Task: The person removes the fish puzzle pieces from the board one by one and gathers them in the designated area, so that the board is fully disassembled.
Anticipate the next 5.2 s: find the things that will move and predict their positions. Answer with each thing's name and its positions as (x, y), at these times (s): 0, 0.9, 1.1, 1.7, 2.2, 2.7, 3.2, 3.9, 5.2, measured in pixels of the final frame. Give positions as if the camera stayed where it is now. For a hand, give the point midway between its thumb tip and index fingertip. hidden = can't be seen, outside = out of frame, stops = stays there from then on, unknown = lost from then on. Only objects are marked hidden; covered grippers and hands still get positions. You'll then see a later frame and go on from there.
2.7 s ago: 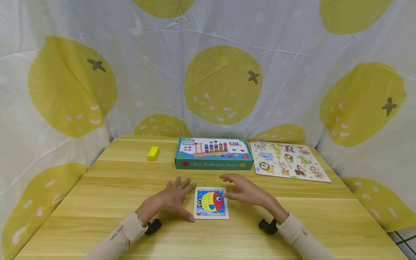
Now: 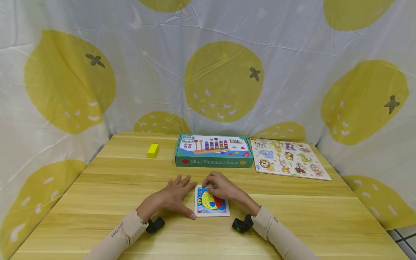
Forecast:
blue corner puzzle piece with pink spot: (202, 191) (202, 191) (202, 191) (202, 191) (202, 191) (202, 190) (202, 190) (202, 188) (239, 187)
right hand: (201, 190) (201, 190) (201, 190) (201, 190) (201, 190) (201, 189) (199, 187) (198, 185) (236, 184)

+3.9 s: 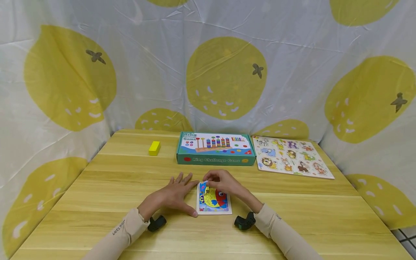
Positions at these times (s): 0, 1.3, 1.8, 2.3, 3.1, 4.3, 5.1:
blue corner puzzle piece with pink spot: (204, 186) (241, 186) (241, 188) (240, 190) (240, 190) hidden hidden
right hand: (200, 184) (238, 183) (238, 186) (237, 187) (236, 186) (212, 190) (213, 190)

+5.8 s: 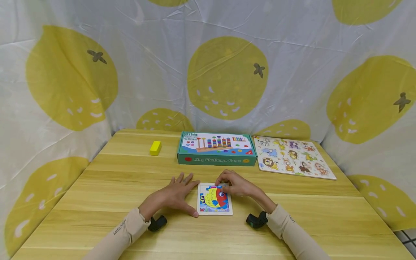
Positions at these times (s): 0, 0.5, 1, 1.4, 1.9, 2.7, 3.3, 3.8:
yellow and blue edge puzzle piece: (213, 189) (213, 189) (214, 189) (213, 188) (213, 189) (212, 188) (214, 185) (220, 182)
right hand: (214, 189) (214, 189) (214, 187) (213, 188) (212, 188) (212, 186) (213, 184) (218, 181)

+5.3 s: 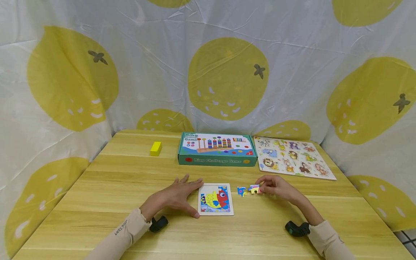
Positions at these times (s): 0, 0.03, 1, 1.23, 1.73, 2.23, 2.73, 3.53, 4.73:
right hand: (254, 188) (254, 188) (254, 190) (254, 190) (254, 190) (247, 185) (227, 186) (221, 192) (220, 193)

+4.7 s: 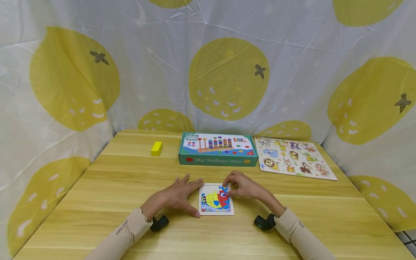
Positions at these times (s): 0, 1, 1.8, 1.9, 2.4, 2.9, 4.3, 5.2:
blue and red corner puzzle piece: (224, 190) (224, 189) (223, 188) (223, 188) (223, 188) (223, 187) (256, 188) (268, 191)
right hand: (221, 192) (221, 191) (221, 191) (221, 190) (220, 190) (220, 189) (254, 188) (266, 192)

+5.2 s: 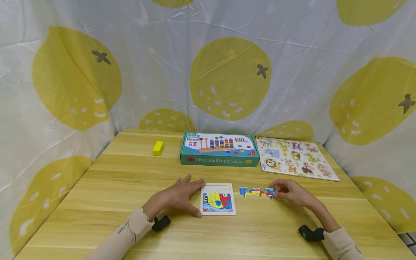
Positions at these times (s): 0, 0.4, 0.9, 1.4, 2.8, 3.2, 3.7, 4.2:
right hand: (268, 192) (268, 193) (267, 191) (255, 185) (209, 194) (208, 197) stops

